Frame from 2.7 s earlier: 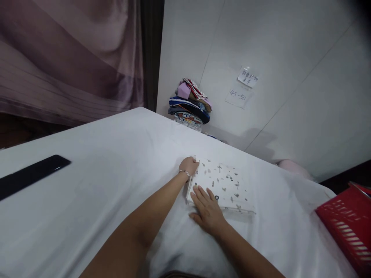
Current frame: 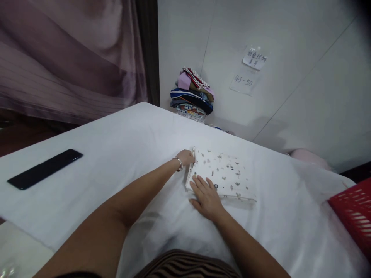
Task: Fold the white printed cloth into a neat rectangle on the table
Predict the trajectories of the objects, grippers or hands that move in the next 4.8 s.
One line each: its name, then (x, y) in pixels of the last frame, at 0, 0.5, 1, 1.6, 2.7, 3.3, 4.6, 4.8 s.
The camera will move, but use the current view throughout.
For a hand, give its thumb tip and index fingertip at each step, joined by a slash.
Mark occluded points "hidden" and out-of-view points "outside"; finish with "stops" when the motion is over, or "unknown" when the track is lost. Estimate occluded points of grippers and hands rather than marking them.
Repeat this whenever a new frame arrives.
white printed cloth: (221, 175) (221, 174) (221, 175) (222, 174) (215, 173) (235, 178) (240, 177) (240, 176)
left hand: (194, 162)/(192, 161) (193, 164)/(190, 167) (190, 174)/(188, 177) (195, 170)/(191, 173) (193, 176)/(190, 174) (216, 200)/(212, 190) (211, 172)/(214, 171) (211, 173)/(215, 171)
right hand: (192, 199)/(190, 183) (192, 200)/(190, 183) (193, 199)/(190, 184) (193, 200)/(189, 184) (228, 161)/(233, 155) (253, 172)/(258, 171) (216, 196)/(220, 176) (220, 197)/(220, 181)

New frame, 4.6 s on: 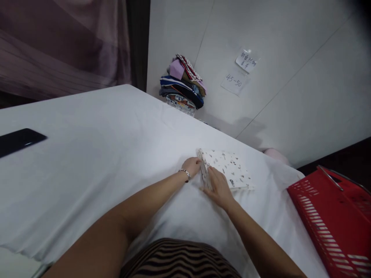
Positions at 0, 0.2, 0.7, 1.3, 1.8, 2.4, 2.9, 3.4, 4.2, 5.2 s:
left hand: (200, 164)/(202, 163) (200, 165)/(203, 163) (200, 160)/(201, 161) (200, 151)/(203, 150) (205, 150)/(206, 146) (213, 171)/(216, 167) (217, 195)/(223, 183) (191, 174)/(201, 173) (192, 175)/(203, 174) (195, 166)/(209, 164)
right hand: (204, 185)/(208, 168) (207, 187)/(208, 172) (208, 188)/(206, 176) (206, 191)/(206, 177) (205, 189)/(206, 176) (237, 182)/(238, 174) (253, 178)/(250, 179) (239, 190)/(240, 193) (234, 202)/(231, 188) (257, 196)/(249, 180)

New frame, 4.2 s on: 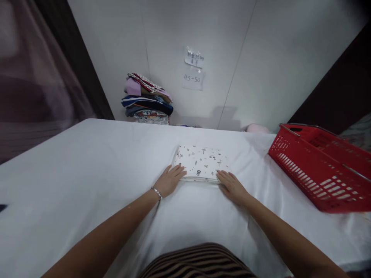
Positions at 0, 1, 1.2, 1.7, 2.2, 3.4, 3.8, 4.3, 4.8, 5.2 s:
white printed cloth: (200, 162) (201, 161) (202, 166) (203, 178) (202, 173) (200, 191) (196, 185) (194, 190) (195, 180) (195, 175)
left hand: (176, 179)/(187, 174) (173, 169)/(186, 162) (171, 160)/(184, 153) (174, 196)/(188, 184) (201, 195)/(204, 176) (173, 168)/(170, 162) (167, 169)/(168, 156) (166, 168)/(161, 162) (167, 161)/(161, 155) (165, 159)/(160, 158)
right hand: (222, 186)/(216, 174) (236, 172)/(223, 161) (242, 164)/(228, 155) (242, 175)/(227, 169) (237, 161)/(223, 158) (215, 160)/(216, 156) (220, 157)/(221, 147) (209, 157)/(211, 153) (209, 151)/(211, 149) (209, 153)/(211, 150)

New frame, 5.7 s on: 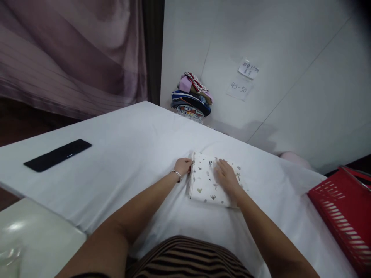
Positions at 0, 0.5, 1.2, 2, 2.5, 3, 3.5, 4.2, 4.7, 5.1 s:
left hand: (193, 162)/(194, 163) (191, 162)/(193, 160) (193, 162)/(194, 158) (193, 162)/(194, 159) (193, 161)/(195, 160) (193, 162)/(195, 163) (192, 163)/(195, 165) (192, 163)/(193, 170) (199, 172)/(191, 177) (199, 188)/(191, 190)
right hand: (216, 169)/(215, 164) (196, 156)/(196, 159) (197, 156)/(196, 158) (195, 158)/(195, 160) (195, 158)/(195, 159) (196, 156)/(195, 158) (195, 155)/(194, 158) (197, 157)/(196, 156) (196, 157)/(196, 155) (196, 156)/(196, 152)

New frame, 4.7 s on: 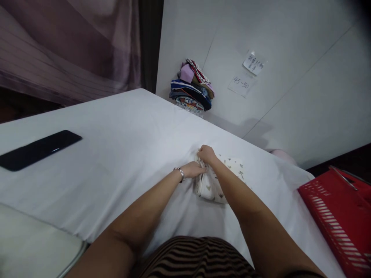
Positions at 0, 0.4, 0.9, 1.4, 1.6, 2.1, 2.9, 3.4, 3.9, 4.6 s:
left hand: (207, 171)/(198, 176) (210, 188)/(200, 190) (206, 193)/(197, 202) (205, 191)/(196, 201) (204, 191)/(196, 201) (205, 191)/(196, 200) (208, 173)/(207, 164) (208, 175)/(204, 166) (212, 163)/(205, 152) (204, 152)/(197, 146)
right hand: (200, 154)/(199, 153) (200, 153)/(199, 149) (199, 155)/(196, 151) (199, 154)/(198, 151) (199, 155)/(198, 151) (201, 156)/(198, 156) (201, 154)/(198, 152) (211, 162)/(211, 152) (225, 163)/(226, 155) (244, 169)/(245, 164)

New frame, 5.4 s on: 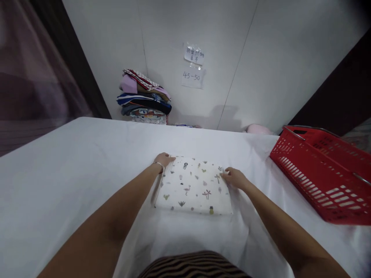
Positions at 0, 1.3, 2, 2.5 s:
white printed cloth: (194, 185) (204, 186) stops
left hand: (176, 158)/(170, 156) (163, 170)/(162, 173) (161, 174)/(160, 177) (167, 170)/(165, 173)
right hand: (220, 174)/(222, 174) (210, 167)/(213, 167) (208, 167)/(211, 162) (207, 167)/(210, 164)

